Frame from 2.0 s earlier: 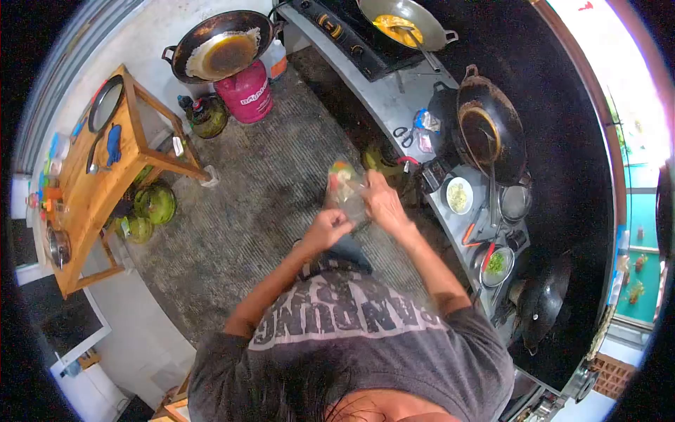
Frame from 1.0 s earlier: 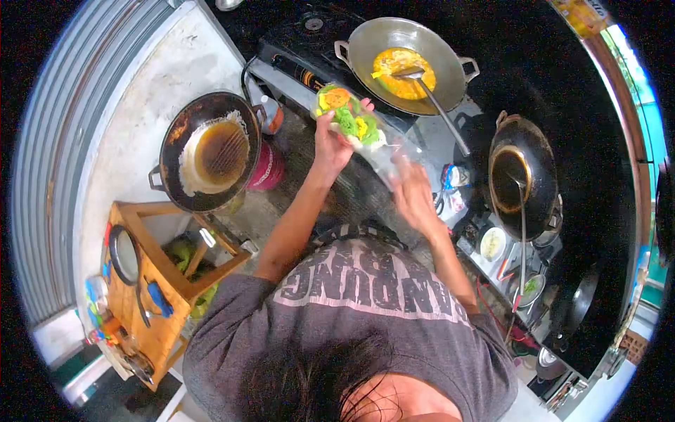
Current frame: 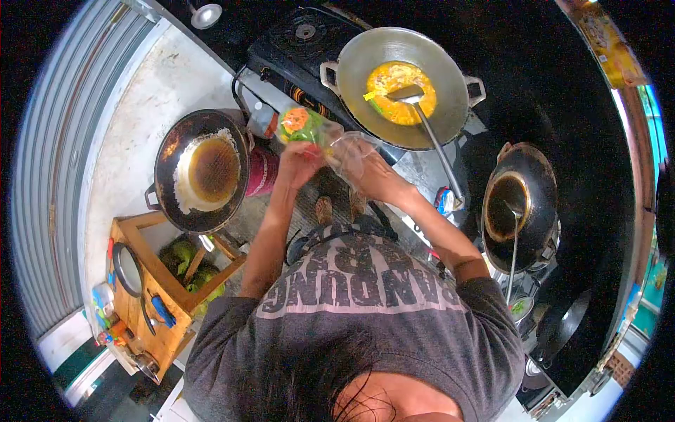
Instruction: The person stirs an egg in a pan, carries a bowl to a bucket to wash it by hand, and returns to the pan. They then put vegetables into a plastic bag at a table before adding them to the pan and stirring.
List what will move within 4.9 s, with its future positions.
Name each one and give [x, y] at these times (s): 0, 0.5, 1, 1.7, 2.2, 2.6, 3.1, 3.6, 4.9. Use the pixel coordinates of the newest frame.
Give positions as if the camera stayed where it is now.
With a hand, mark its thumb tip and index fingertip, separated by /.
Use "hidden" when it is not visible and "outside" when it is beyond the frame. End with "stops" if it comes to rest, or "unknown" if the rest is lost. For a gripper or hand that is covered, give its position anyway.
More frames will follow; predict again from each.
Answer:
small clear plastic bag of vegetables: [320, 137] [336, 119] [319, 108] [337, 122] [343, 109] [361, 114] [361, 121] [359, 115] [301, 141]
left hand: [306, 140]/[314, 135] [318, 104]/[326, 101] [297, 104]/[304, 89] [313, 121]/[324, 101] [325, 108]/[340, 92] [360, 123]/[372, 110] [355, 133]/[368, 117] [344, 119]/[355, 105] [280, 155]/[286, 133]
right hand: [347, 167]/[330, 148] [361, 155]/[345, 130] [405, 127]/[389, 110] [393, 139]/[384, 127] [392, 136]/[390, 121] [389, 142]/[394, 135] [380, 136]/[388, 135] [386, 137]/[394, 126] [415, 120]/[421, 111]

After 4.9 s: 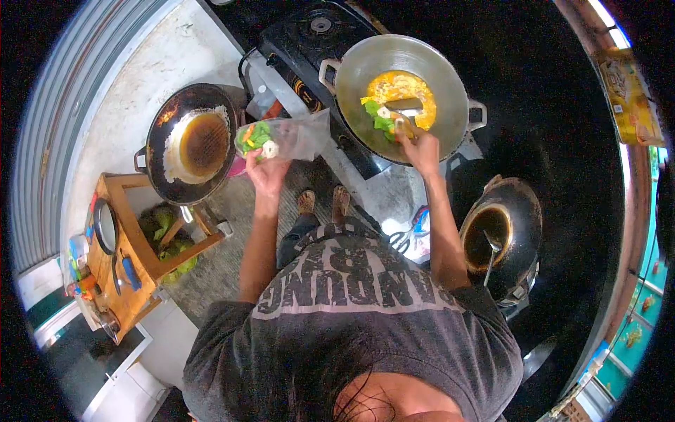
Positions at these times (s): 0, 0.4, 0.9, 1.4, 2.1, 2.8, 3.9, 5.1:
small clear plastic bag of vegetables: [281, 138] [271, 165] [274, 164] [257, 169] [249, 173] [258, 174] [261, 189] [261, 190]
long metal spatula: [413, 127] [421, 142] [416, 172] [458, 131] [442, 128] [428, 136] [445, 135] [441, 122]
handful of sliced vegetables: [383, 116] [383, 116] [383, 116] [383, 104] [380, 94] hidden hidden hidden
left hand: [257, 148]/[269, 128] [247, 177]/[258, 155] [249, 175]/[262, 154] [236, 183]/[245, 158] [229, 189]/[237, 170] [235, 189]/[246, 168] [241, 205]/[249, 184] [244, 204]/[250, 184]
right hand: [400, 136]/[409, 128] [428, 184]/[438, 161] [433, 221]/[438, 200] [479, 167]/[482, 164] [451, 144]/[452, 144] [455, 165]/[455, 156] [476, 175]/[483, 168] [470, 158]/[465, 140]

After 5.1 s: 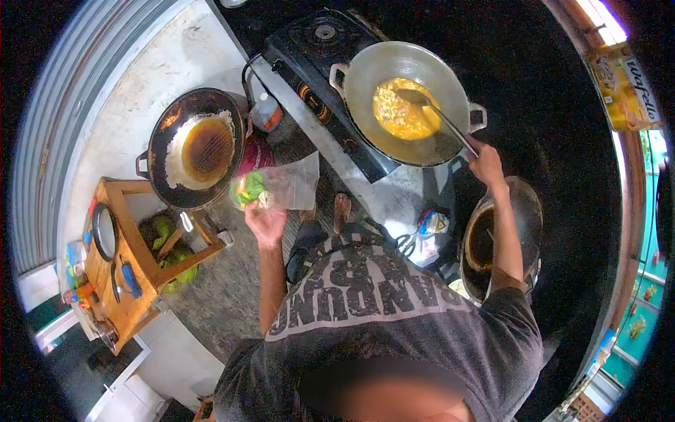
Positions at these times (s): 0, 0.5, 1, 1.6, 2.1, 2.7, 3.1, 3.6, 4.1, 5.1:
small clear plastic bag of vegetables: [274, 187] [277, 185] [294, 192] [290, 203] [276, 221] [237, 337] [272, 397] outside outside outside
long metal spatula: [445, 120] [447, 110] [425, 109] [439, 123] [432, 134] [357, 260] hidden hidden hidden hidden
left hand: [257, 200]/[263, 181] [256, 202]/[264, 177] [270, 203]/[281, 181] [268, 215]/[277, 189] [257, 233]/[266, 211] [234, 349]/[226, 331] [272, 399]/[268, 385] outside outside outside
right hand: [473, 154]/[467, 138] [469, 147]/[466, 131] [456, 148]/[449, 131] [466, 161]/[459, 139] [449, 179]/[448, 153] [290, 272]/[278, 237] [269, 401]/[266, 402] outside outside outside

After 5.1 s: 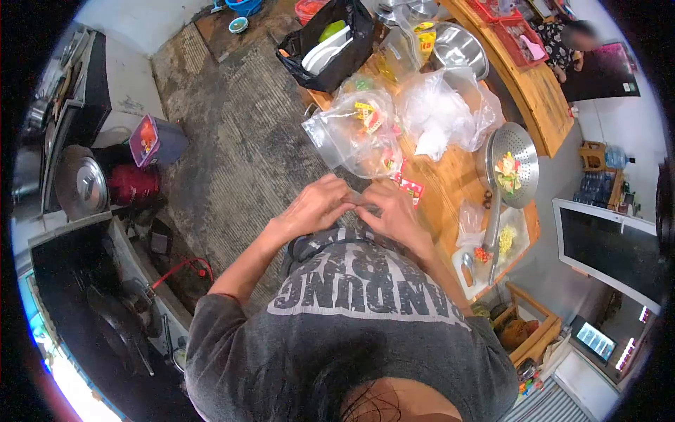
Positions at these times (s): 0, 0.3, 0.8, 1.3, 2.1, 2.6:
small clear plastic bag of vegetables: [355, 199] [348, 190] [338, 193] [384, 191] [378, 112] [382, 115]
large clear plastic bag with food packets: [355, 132] [355, 132] [355, 132] [355, 132] [359, 112] [367, 114]
left hand: [350, 211]/[350, 199] [338, 205]/[340, 192] [321, 203]/[321, 187] [304, 136]/[303, 138] [341, 115]/[358, 77] [344, 109]/[365, 69]
right hand: [364, 209]/[364, 201] [361, 210]/[365, 206] [359, 216]/[366, 211] [402, 216]/[405, 214] [374, 134]/[383, 113] [354, 98]/[356, 84]

